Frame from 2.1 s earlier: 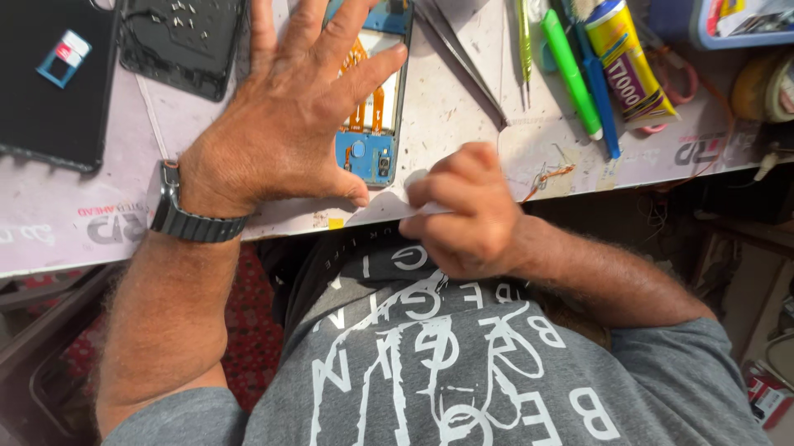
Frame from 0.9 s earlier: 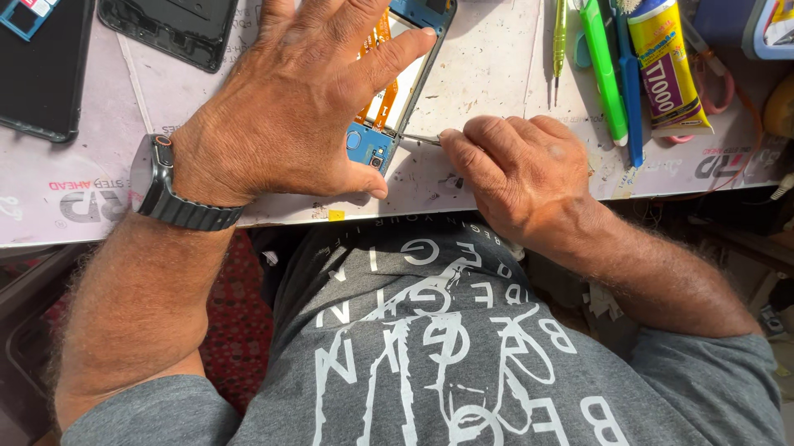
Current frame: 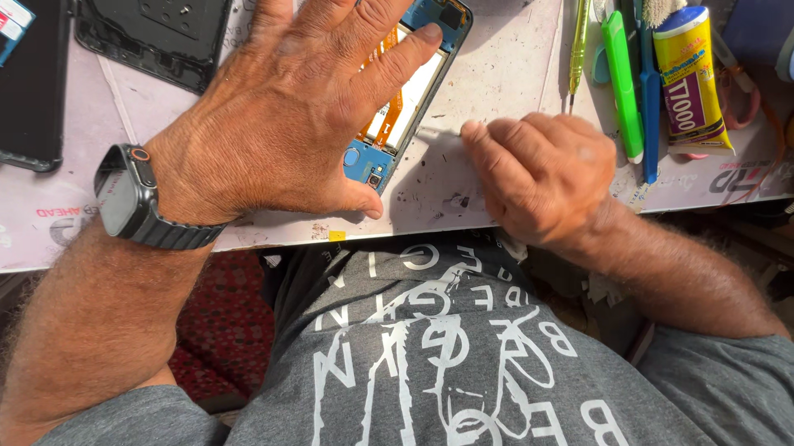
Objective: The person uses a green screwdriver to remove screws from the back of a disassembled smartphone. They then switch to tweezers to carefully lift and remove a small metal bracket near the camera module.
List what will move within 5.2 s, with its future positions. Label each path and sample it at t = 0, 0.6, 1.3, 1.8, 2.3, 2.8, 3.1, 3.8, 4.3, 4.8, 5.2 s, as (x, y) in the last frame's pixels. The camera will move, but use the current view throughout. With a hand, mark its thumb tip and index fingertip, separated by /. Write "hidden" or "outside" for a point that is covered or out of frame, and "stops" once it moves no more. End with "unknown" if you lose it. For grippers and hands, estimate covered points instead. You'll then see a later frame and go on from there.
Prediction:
metal tweezers: (452, 134) (445, 140) (441, 148) (438, 158) (448, 141) (436, 156) (433, 165) (446, 137) (450, 131) (443, 148) (440, 154)
right hand: (473, 151)/(463, 132) (471, 156)/(457, 139) (469, 160)/(461, 141) (464, 159)/(458, 143) (465, 152)/(456, 135) (464, 165)/(455, 146) (458, 165)/(448, 148) (469, 147)/(465, 135) (464, 144)/(461, 125) (466, 151)/(460, 135) (467, 157)/(455, 138)

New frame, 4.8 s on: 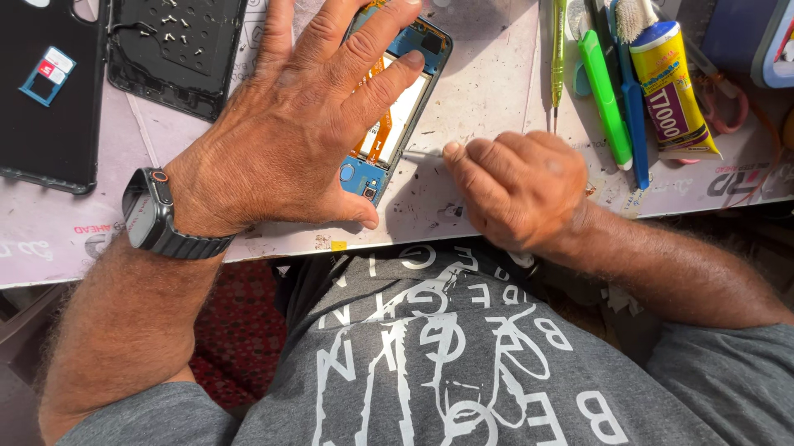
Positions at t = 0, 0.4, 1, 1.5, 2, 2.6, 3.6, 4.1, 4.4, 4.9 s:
metal tweezers: (435, 155) (433, 160) (444, 135) (451, 130) (459, 112) (453, 128) (443, 146) (447, 139) (443, 146) (446, 135)
right hand: (459, 157)/(451, 142) (460, 162)/(446, 145) (465, 139)/(462, 124) (477, 135)/(465, 118) (479, 131)/(469, 111) (473, 133)/(468, 116) (465, 147)/(459, 134) stops

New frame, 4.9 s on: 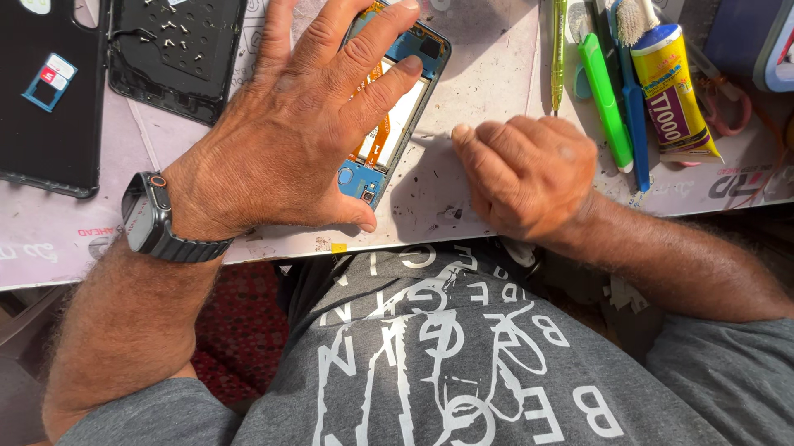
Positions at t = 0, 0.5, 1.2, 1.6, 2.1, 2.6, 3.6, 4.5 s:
metal tweezers: (444, 138) (450, 131) (448, 132) (458, 119) (454, 115) (454, 118) (461, 108) (461, 108)
right hand: (460, 148)/(458, 135) (469, 140)/(466, 126) (469, 133)/(459, 116) (489, 137)/(474, 113) (484, 137)/(471, 110) (484, 135)/(471, 115) (483, 123)/(475, 108) (482, 120)/(475, 105)

